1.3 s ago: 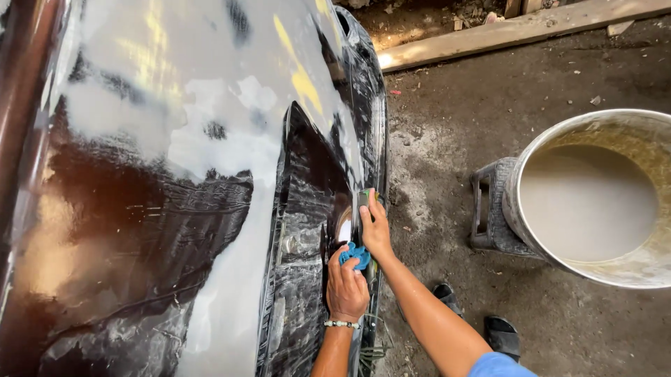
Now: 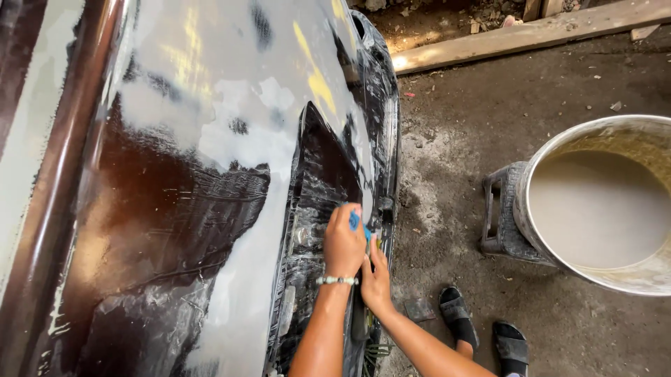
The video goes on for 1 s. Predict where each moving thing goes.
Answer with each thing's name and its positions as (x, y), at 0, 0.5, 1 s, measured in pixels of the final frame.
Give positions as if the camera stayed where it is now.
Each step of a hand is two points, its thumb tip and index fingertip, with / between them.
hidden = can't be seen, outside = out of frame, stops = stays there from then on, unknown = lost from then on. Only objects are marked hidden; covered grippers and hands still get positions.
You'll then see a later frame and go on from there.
blue cloth: (358, 224) (349, 236) (353, 249)
green sanding block: (369, 260) (367, 230) (370, 207)
left hand: (358, 219)/(355, 208) (351, 230)/(348, 219) (362, 240)/(355, 236)
right hand: (365, 249)/(376, 228) (364, 226)/(375, 204) (365, 199)/(375, 180)

